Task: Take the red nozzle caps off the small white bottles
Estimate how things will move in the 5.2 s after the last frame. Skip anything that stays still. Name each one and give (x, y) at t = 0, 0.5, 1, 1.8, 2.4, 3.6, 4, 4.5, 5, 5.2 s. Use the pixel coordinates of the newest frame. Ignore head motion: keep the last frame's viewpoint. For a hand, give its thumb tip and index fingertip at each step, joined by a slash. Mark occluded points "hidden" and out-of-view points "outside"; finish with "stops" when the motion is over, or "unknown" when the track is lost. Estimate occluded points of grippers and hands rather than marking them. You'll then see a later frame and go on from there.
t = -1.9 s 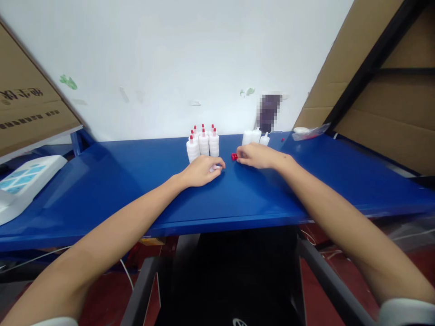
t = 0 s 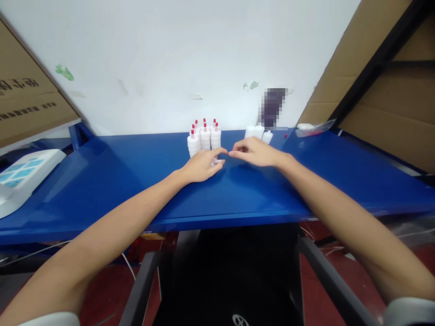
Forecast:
small white bottle: (215, 162) (218, 162) (276, 121) hidden hidden hidden hidden hidden hidden hidden
left hand: (223, 162)/(228, 156) (229, 166)/(229, 138) (221, 159)/(224, 161) (230, 165)/(216, 172) (229, 165)/(216, 172) (226, 167)/(220, 167) stops
right hand: (229, 155)/(235, 161) (224, 156)/(230, 162) (283, 121)/(283, 127) (272, 124)/(273, 130) (269, 124)/(270, 128) (236, 137)/(243, 147) (218, 161)/(223, 167) (219, 163)/(223, 167) (221, 149)/(231, 160) (234, 144)/(241, 152)

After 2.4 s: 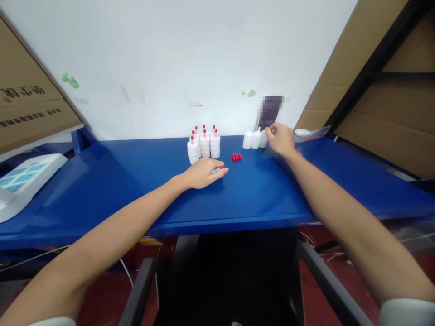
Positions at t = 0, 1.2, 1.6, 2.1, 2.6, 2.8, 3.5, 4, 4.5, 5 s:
red nozzle cap: (222, 168) (222, 167) (218, 164) hidden hidden hidden (241, 158) (240, 160) (237, 160) hidden
left hand: (229, 170)/(215, 177) (225, 172)/(219, 172) (221, 172)/(219, 172) (220, 172)/(221, 172) (223, 169)/(223, 171) (225, 170)/(221, 174) (224, 171)/(221, 173) (225, 171)/(221, 173) (224, 171)/(221, 173) (222, 170)/(222, 164)
right hand: (267, 130)/(268, 134) (235, 143)/(242, 152) (218, 166)/(222, 172) (219, 168)/(222, 172) (221, 155)/(230, 165) (233, 150)/(240, 157) (241, 165)/(246, 165) (242, 163)/(243, 164) (240, 159)/(241, 159) (220, 165)/(220, 170)

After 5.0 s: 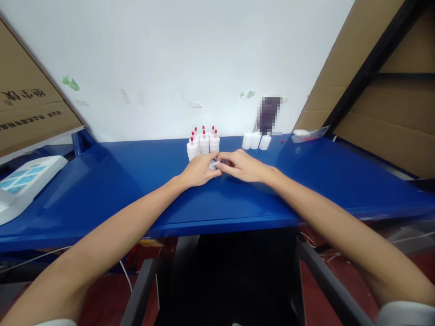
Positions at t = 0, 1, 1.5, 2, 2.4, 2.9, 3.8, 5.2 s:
small white bottle: (193, 150) (194, 156) (207, 165) (208, 166) (209, 165) (209, 166) (213, 163) (215, 165)
red nozzle cap: (192, 139) (192, 140) (207, 148) (207, 149) (208, 148) (209, 148) (224, 161) hidden
left hand: (221, 171)/(221, 165) (192, 144)/(191, 145) (209, 152)/(206, 155) (218, 155)/(217, 156) (218, 154)/(218, 156) (219, 154)/(218, 155) (220, 169)/(221, 163) (219, 165)/(218, 164)
right hand: (219, 166)/(220, 171) (270, 130)/(272, 137) (269, 125)/(273, 130) (239, 158)/(242, 159) (242, 163)/(245, 162) (240, 163)/(245, 163) (221, 167)/(225, 166) (222, 163)/(227, 172)

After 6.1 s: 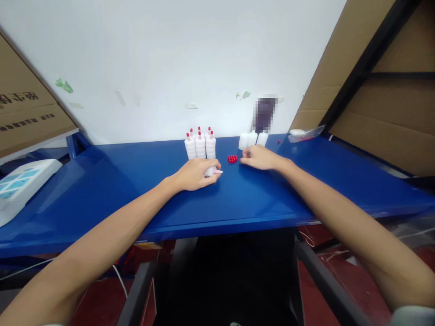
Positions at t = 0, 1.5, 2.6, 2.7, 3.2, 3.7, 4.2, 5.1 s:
small white bottle: (211, 171) (211, 173) (211, 172) (211, 171) (209, 171) (208, 171) (216, 168) (238, 144)
left hand: (219, 174)/(219, 172) (219, 175)/(219, 172) (220, 174)/(218, 173) (219, 174)/(218, 173) (217, 172)/(216, 170) (216, 172)/(215, 171) (223, 170)/(220, 168) (225, 158)/(226, 158)
right hand: (242, 161)/(248, 163) (239, 165)/(244, 165) (242, 161)/(242, 162) (242, 162)/(242, 162) (242, 166)/(244, 165) (240, 163)/(240, 164) (237, 155)/(240, 160) (242, 141)/(244, 148)

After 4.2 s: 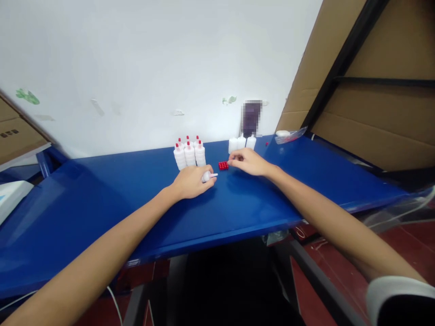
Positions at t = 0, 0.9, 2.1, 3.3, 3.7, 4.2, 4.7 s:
small white bottle: (207, 177) (227, 152) hidden (231, 155) stops
red nozzle cap: hidden (212, 166) (218, 168) stops
left hand: (214, 179)/(211, 177) (215, 168)/(216, 166) (217, 174)/(215, 174) (213, 175)/(219, 168) stops
right hand: (227, 163)/(230, 167) (231, 149)/(234, 155) (221, 165)/(223, 168) (224, 174)/(228, 174) (222, 176)/(226, 176) (221, 174)/(226, 174) (222, 173)/(226, 173)

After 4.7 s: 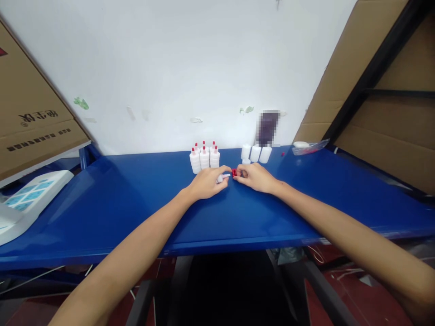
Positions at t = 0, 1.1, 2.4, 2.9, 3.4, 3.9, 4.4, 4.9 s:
red nozzle cap: hidden hidden hidden (225, 174) (230, 173) (236, 177) (241, 180) (238, 176)
left hand: (227, 180)/(232, 173) (230, 182)/(233, 164) (223, 170)/(219, 179) (221, 175)/(221, 182) (228, 179)/(229, 180) (220, 177)/(230, 167) (222, 181)/(231, 176) (223, 181)/(231, 178)
right hand: (235, 179)/(240, 180) (231, 174)/(235, 181) (249, 154)/(250, 160) (228, 178)/(227, 175) (232, 176)/(235, 180) (247, 160)/(251, 166) (242, 182)/(245, 182) (242, 183)/(242, 182)

